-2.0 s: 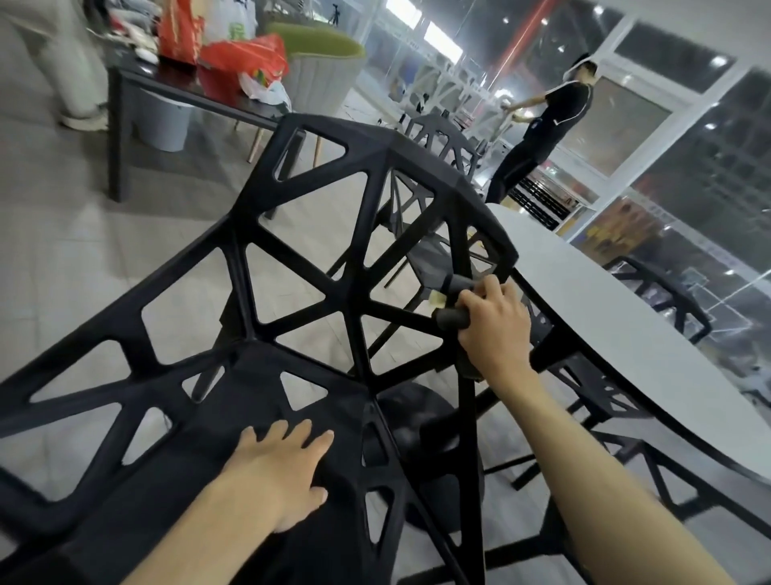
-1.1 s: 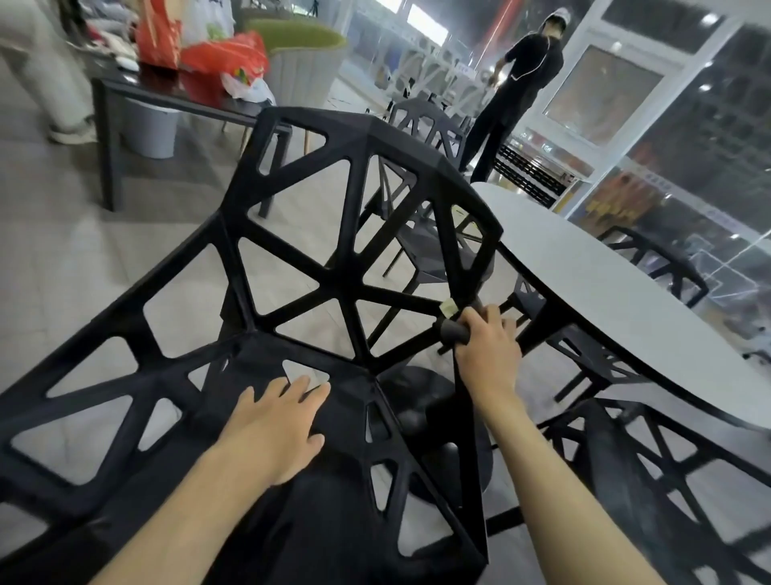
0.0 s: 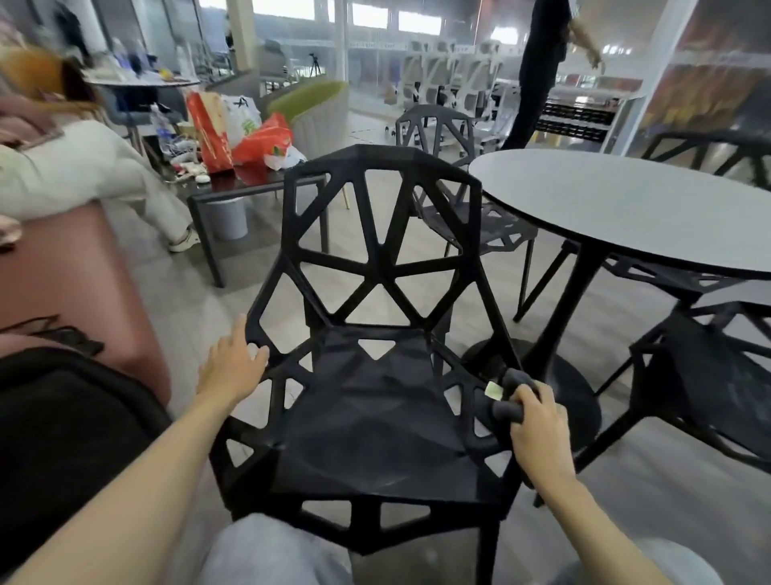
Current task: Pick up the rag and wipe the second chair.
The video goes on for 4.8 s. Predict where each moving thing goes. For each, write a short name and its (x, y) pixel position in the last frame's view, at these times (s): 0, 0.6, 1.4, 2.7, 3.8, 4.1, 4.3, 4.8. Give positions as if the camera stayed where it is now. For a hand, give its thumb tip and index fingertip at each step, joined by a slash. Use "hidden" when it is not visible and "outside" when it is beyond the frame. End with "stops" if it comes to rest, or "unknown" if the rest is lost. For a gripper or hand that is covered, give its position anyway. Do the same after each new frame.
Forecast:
dark gray rag: (511, 398) (440, 301) (374, 423) (456, 324) (412, 284) (417, 260) (424, 248) (481, 230)
black lattice chair: (375, 350) (328, 311) (346, 328) (344, 337) (289, 340) (277, 351) (289, 356) (341, 344)
left hand: (262, 349)/(241, 321) (225, 299)/(226, 310) (256, 347)/(244, 355) (282, 164)/(258, 155) (208, 140)/(197, 178) (168, 146)/(158, 187) (171, 156)/(162, 191) (224, 149)/(220, 174)
right hand: (523, 422)/(514, 409) (451, 318)/(443, 309) (368, 437)/(366, 421) (449, 327)/(434, 296) (408, 293)/(396, 268) (410, 264)/(397, 246) (419, 253)/(407, 233) (474, 237)/(458, 212)

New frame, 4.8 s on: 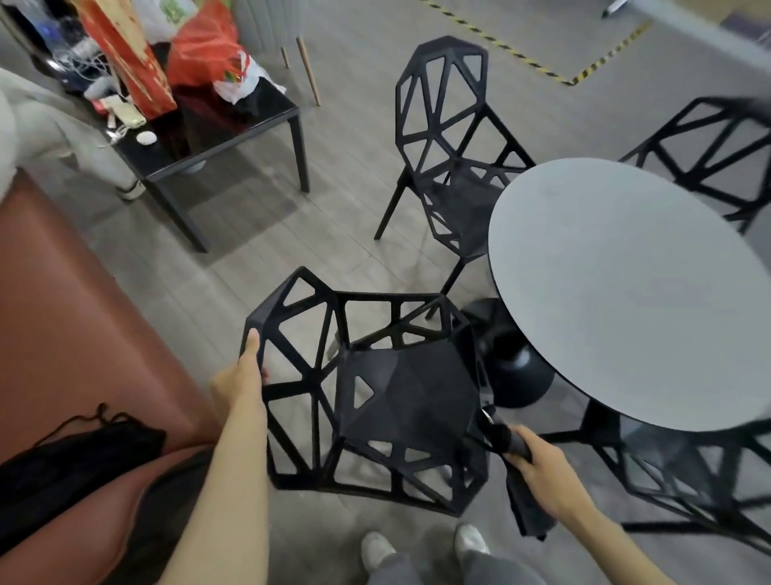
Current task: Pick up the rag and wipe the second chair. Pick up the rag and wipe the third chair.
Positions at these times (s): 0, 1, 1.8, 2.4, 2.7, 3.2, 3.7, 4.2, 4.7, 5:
dark gray rag: (514, 467) (548, 509) outside outside outside outside outside outside outside outside
black lattice chair: (365, 391) (393, 395) (396, 407) stops
left hand: (256, 330)/(261, 362) (298, 408)/(328, 428) (588, 523)/(555, 498) outside outside outside outside outside outside outside
right hand: (506, 454)/(496, 438) (549, 490)/(543, 480) outside outside outside outside outside outside outside outside

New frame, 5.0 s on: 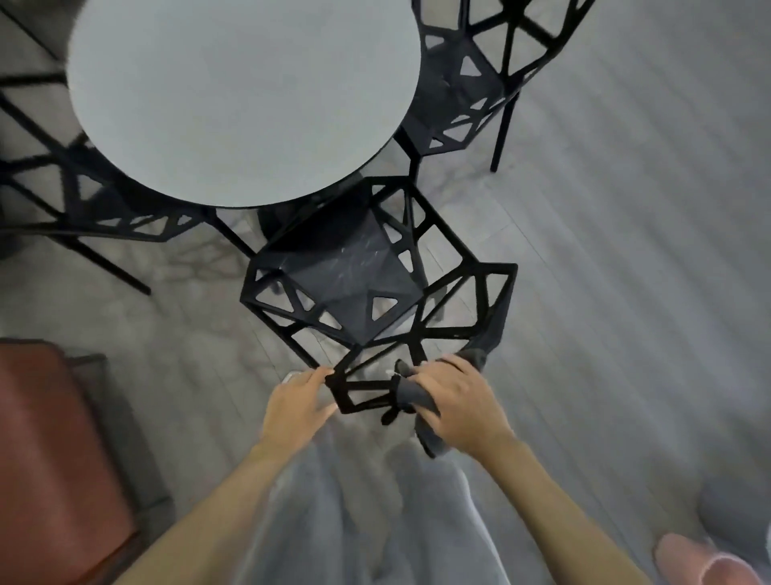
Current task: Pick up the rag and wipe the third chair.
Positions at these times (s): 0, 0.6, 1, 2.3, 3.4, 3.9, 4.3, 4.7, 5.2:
dark gray rag: (423, 398) (433, 376) (476, 332) (440, 335) (431, 351) (423, 320) (456, 281) (443, 305) (492, 291)
left hand: (334, 410)/(330, 376) (337, 362)/(341, 351) (355, 359)/(352, 348) (380, 374)/(359, 384) (382, 372)/(358, 388) (383, 373)/(360, 391) (383, 368)/(359, 388) stops
right hand: (419, 399)/(413, 390) (421, 373)/(421, 371) (467, 336)/(459, 334) (437, 334)/(438, 338) (429, 360)/(426, 357) (421, 322)/(412, 331) (462, 283)/(448, 291) (442, 305)/(428, 315) (504, 293)/(488, 305)

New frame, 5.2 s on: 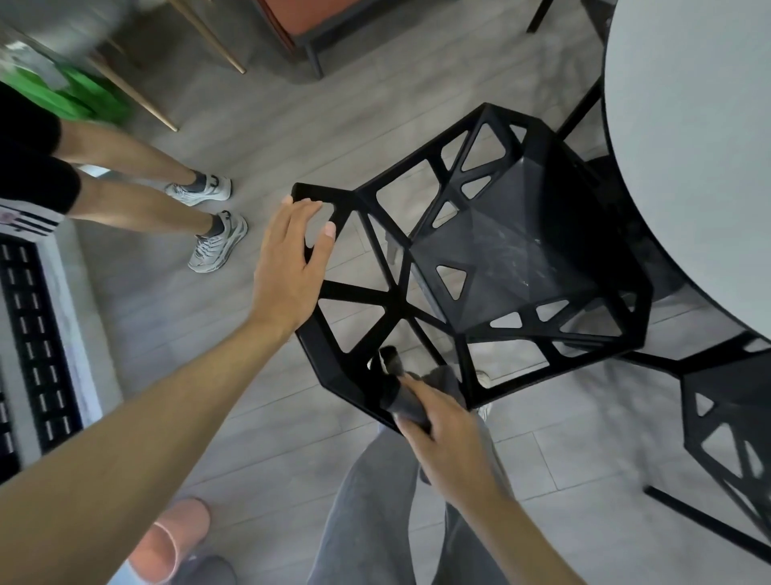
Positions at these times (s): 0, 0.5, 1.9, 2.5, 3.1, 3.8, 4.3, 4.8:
dark gray rag: (408, 397) (414, 398) (456, 332) (461, 330) (462, 383) (449, 331) (431, 311) (410, 250)
right hand: (400, 411)/(391, 386) (405, 409)/(400, 406) (464, 339)/(464, 327) (468, 337)/(466, 331) (454, 376)/(464, 363) (449, 333)/(452, 330) (425, 316)/(423, 313) (407, 254)/(406, 252)

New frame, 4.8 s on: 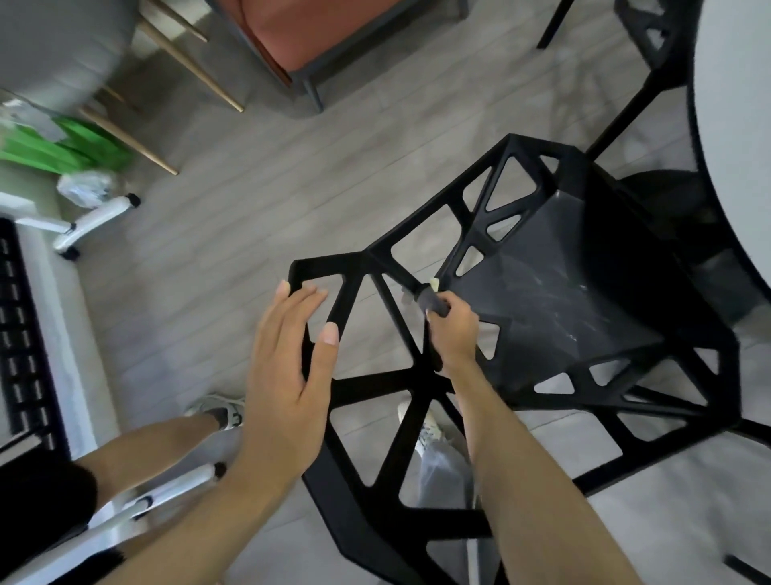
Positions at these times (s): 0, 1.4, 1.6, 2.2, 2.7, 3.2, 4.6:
dark gray rag: (434, 308) (387, 278) (363, 312) (356, 256) (345, 265) (360, 373) (415, 286)
left hand: (322, 325)/(323, 290) (317, 324)/(317, 284) (303, 335)/(314, 286) (300, 328)/(302, 279) (278, 331)/(242, 272) (301, 326)/(281, 253) (347, 228)/(323, 203)
right hand: (431, 313)/(429, 311) (385, 274)/(382, 274) (357, 322)/(354, 295) (351, 266)/(350, 250) (340, 276)/(335, 259) (345, 387)/(332, 356) (405, 287)/(406, 273)

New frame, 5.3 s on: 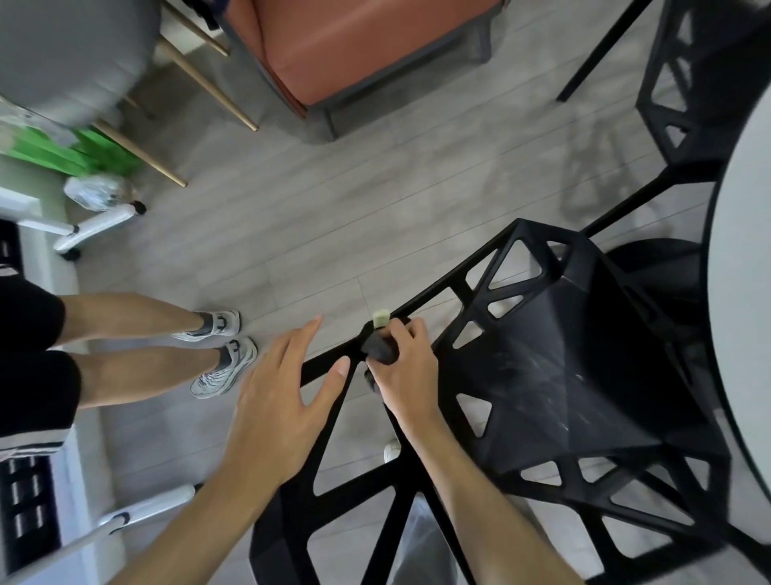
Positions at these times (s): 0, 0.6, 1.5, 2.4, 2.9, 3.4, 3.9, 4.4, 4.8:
dark gray rag: (381, 349) (454, 344) (478, 304) (453, 347) (446, 365) (463, 345) (497, 305) (463, 381) (420, 402)
black lattice chair: (475, 413) (475, 413) (475, 413) (475, 413) (475, 413) (475, 413) (478, 408) (472, 414) (460, 420)
left hand: (340, 357)/(321, 315) (342, 359)/(318, 314) (344, 357)/(319, 315) (339, 355)/(317, 317) (350, 364)/(315, 311) (459, 231)/(450, 222) (464, 242)/(451, 244) (469, 256)/(448, 265) (442, 271)/(432, 267)
right hand: (367, 356)/(380, 337) (451, 345)/(455, 336) (471, 310)/(474, 302) (473, 362)/(463, 343) (454, 385)/(446, 361) (456, 370)/(465, 342) (484, 318)/(503, 304) (452, 386)/(472, 370) (408, 407)/(421, 404)

